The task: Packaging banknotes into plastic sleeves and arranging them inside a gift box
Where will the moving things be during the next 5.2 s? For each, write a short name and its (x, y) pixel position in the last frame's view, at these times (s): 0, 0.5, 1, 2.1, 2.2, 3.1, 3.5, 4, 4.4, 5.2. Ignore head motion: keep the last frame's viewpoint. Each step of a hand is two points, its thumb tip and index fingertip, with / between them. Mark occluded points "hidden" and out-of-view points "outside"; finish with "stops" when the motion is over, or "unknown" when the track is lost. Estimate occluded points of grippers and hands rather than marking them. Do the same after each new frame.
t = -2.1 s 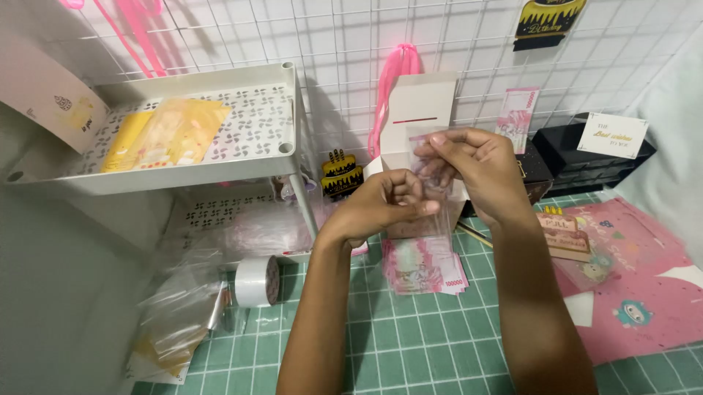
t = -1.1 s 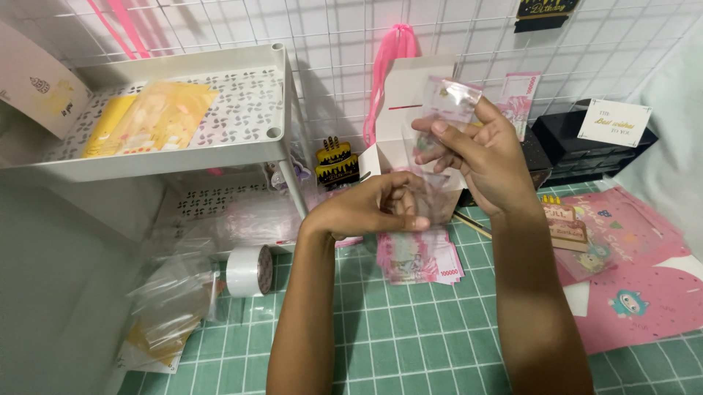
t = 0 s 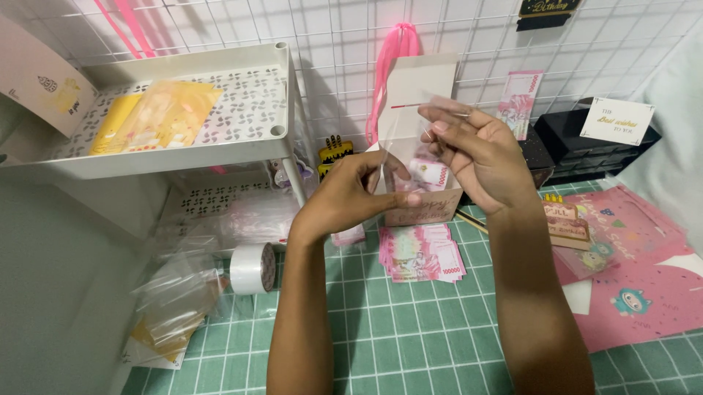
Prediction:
strip of clear plastic sleeves: (415, 154) (416, 163) (401, 183) (405, 176) (402, 174) (406, 172) (408, 172) (406, 170) (404, 172) (394, 167)
pink 100000 banknote: hidden hidden hidden hidden hidden hidden hidden (430, 261) (441, 254) (483, 207)
stack of pink banknotes: (422, 252) (422, 252) (422, 252) (418, 255) (416, 255) (420, 268) stops
left hand: (417, 204)/(410, 177) (399, 194)/(387, 183) (388, 188)/(385, 202) (411, 172)/(402, 113) (412, 175)/(401, 111) (428, 196)/(398, 105) (420, 169)/(398, 94) (423, 186)/(388, 91) (422, 184)/(382, 93) (411, 184)/(375, 96)
right hand: (439, 128)/(438, 103) (452, 117)/(452, 86) (417, 154)/(406, 140) (419, 295)/(415, 253) (421, 295)/(414, 260) (425, 280)/(418, 247) (425, 268)/(414, 243) (427, 267)/(422, 247) (431, 235)/(436, 243) (457, 187)/(454, 194)

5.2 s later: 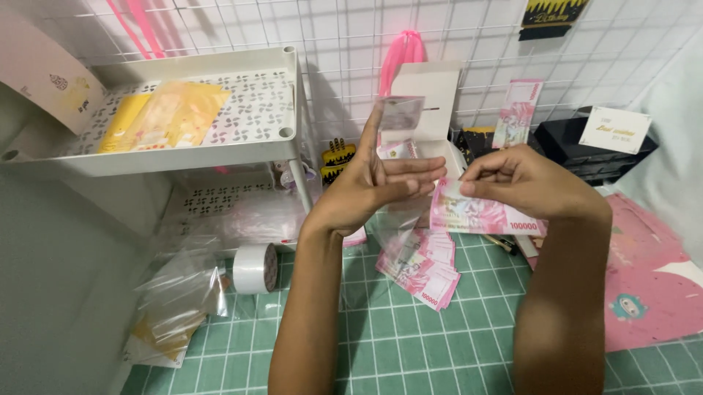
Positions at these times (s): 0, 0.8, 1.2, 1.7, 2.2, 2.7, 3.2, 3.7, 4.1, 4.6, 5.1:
strip of clear plastic sleeves: (400, 170) (405, 175) (404, 173) (406, 170) (407, 169) (406, 160) (402, 168) (404, 166) (402, 163) (407, 159) (406, 157)
pink 100000 banknote: (485, 211) (472, 230) (493, 214) (489, 221) (481, 223) (472, 233) (469, 231) (477, 224) (475, 211) (465, 206) (463, 207)
left hand: (417, 187)/(382, 101) (415, 165)/(394, 116) (426, 201)/(389, 95) (419, 177)/(374, 90) (418, 165)/(363, 95) (401, 141)/(365, 94) (417, 194)/(371, 90) (418, 190)/(357, 89) (418, 195)/(361, 89) (426, 203)/(371, 91) (433, 195)/(359, 86)
right hand: (460, 191)/(457, 198) (459, 206)/(455, 219) (474, 192)/(477, 183) (466, 200)/(487, 192) (456, 202)/(489, 193) (444, 209)/(415, 176) (444, 208)/(423, 185) (453, 198)/(446, 185) (453, 191)/(473, 176) (440, 188)/(474, 170) (441, 191)/(472, 172)

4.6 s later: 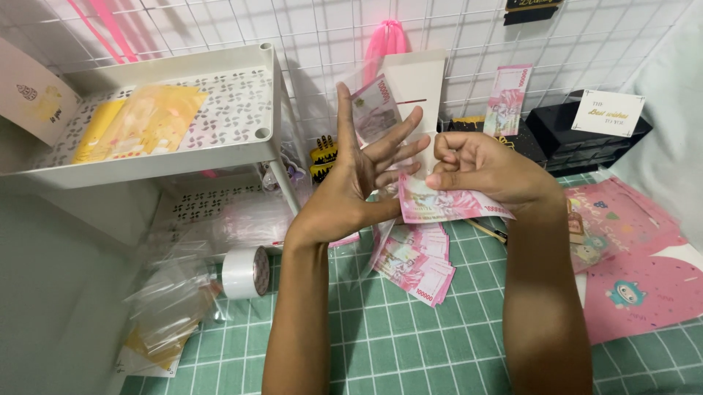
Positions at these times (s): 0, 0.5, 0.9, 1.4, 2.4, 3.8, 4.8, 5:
strip of clear plastic sleeves: (387, 156) (384, 154) (383, 150) (376, 149) (372, 146) (373, 133) (382, 132) (382, 132)
pink 100000 banknote: (451, 201) (449, 203) (442, 187) (438, 201) (427, 185) (408, 179) stops
left hand: (409, 201)/(344, 86) (416, 192)/(329, 82) (408, 191)/(331, 81) (392, 178)/(324, 80) (390, 181)/(317, 72) (393, 177)/(318, 71) (390, 184)/(348, 74) (389, 184)/(346, 73)
right hand: (425, 183)/(459, 164) (426, 186)/(457, 165) (425, 164)/(463, 154) (417, 178)/(427, 172) (414, 160)/(446, 157) (394, 167)/(434, 156) (374, 166)/(420, 147) (381, 151)/(428, 145)

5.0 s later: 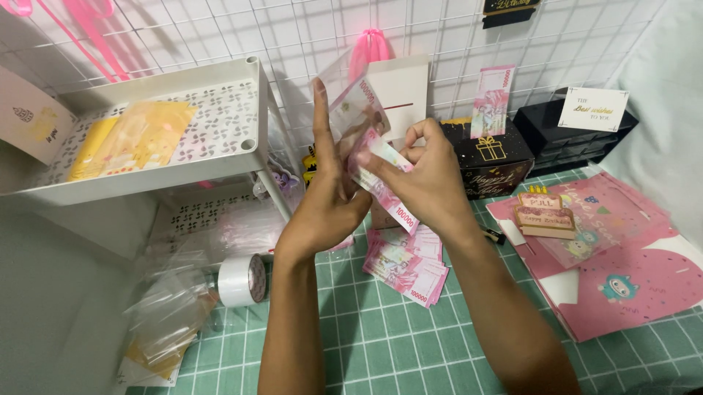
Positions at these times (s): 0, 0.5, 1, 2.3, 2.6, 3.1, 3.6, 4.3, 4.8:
strip of clear plastic sleeves: (358, 140) (358, 154) (363, 155) (362, 178) (382, 188) (388, 189) (390, 195) (395, 194) (390, 193)
pink 100000 banknote: (386, 183) (379, 181) (377, 177) (368, 175) (385, 185) (407, 173) (409, 180) (412, 167) (404, 168)
left hand: (369, 190)/(317, 86) (360, 173)/(325, 92) (342, 136)/(329, 109) (355, 142)/(347, 109) (358, 137)/(401, 145) (392, 167)/(414, 157) (395, 204)/(407, 205) (395, 201)/(402, 199) (399, 195)/(410, 198)
right hand: (361, 158)/(408, 150) (367, 151)/(408, 154) (368, 154)/(394, 146) (372, 186)/(408, 178) (412, 222)/(397, 188) (434, 171)/(420, 175) (423, 180)/(419, 177) (407, 174)/(413, 157) (408, 161)/(408, 162)

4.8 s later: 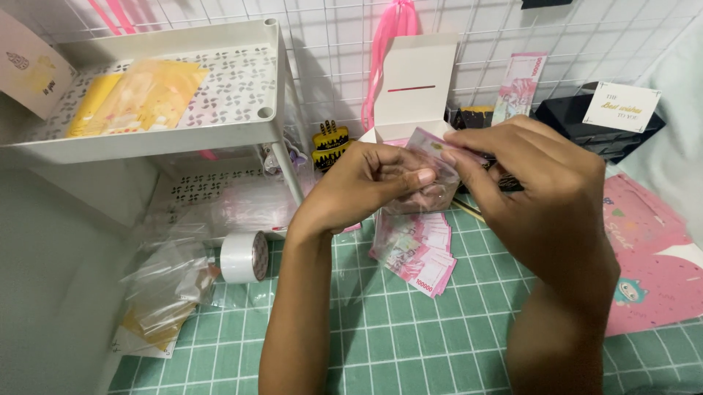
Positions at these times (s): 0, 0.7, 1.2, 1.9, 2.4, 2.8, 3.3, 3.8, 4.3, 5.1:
pink 100000 banknote: (442, 149) (435, 151) (430, 151) (423, 151) (421, 153) (421, 153) (421, 155) (421, 153) (420, 153) (415, 151)
left hand: (431, 179)/(441, 183) (426, 175)/(439, 177) (431, 175)/(440, 177) (430, 173)/(444, 172) (423, 169)/(437, 170) (421, 170)/(438, 169) (424, 170)/(437, 173) (423, 175)/(437, 171) (417, 171)/(430, 170) (417, 173)/(434, 170)
right hand: (451, 142)/(452, 142) (453, 143)/(460, 152) (451, 148)/(450, 154) (441, 167)/(439, 157) (446, 169)/(441, 161) (435, 183)/(441, 161) (441, 179)/(435, 164) (426, 192)/(428, 165) (430, 205)/(425, 172) (438, 170)/(427, 162)

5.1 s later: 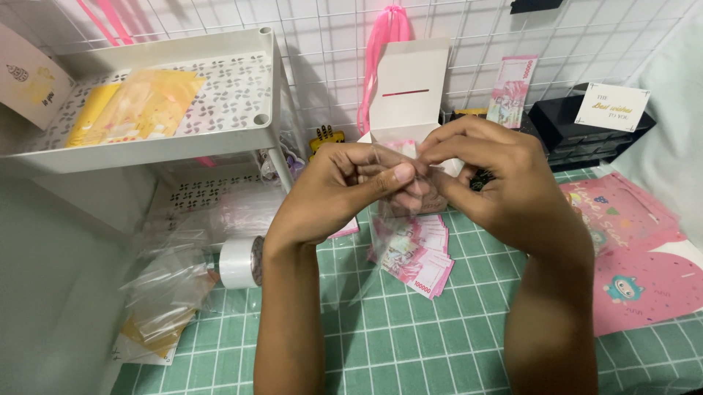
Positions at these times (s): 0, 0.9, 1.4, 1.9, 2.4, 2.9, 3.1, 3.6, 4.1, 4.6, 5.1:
strip of clear plastic sleeves: (411, 184) (424, 185) (413, 184) (419, 194) (414, 195) (418, 195) (416, 180) (414, 168) (418, 163) (414, 163) (399, 177)
pink 100000 banknote: (406, 155) (414, 153) (411, 156) (419, 156) (413, 149) (418, 147) (422, 122) (427, 107) (436, 108) (455, 94) (425, 110)
left hand: (409, 176)/(426, 173) (429, 179)/(443, 178) (376, 138)/(391, 180) (409, 145)/(381, 158) (407, 144)/(401, 109) (412, 141)/(400, 104) (410, 132)/(411, 115) (410, 212)/(414, 185) (396, 217)/(402, 204) (387, 223)/(391, 214) (378, 241)/(381, 244)
right hand: (430, 173)/(419, 165) (433, 170)/(428, 162) (431, 162)/(432, 169) (448, 225)/(418, 216) (430, 214)/(449, 203) (408, 201)/(411, 175) (407, 173)/(410, 152) (415, 134)/(421, 119) (438, 110)/(441, 107) (457, 91)/(467, 111) (440, 98)/(425, 110)

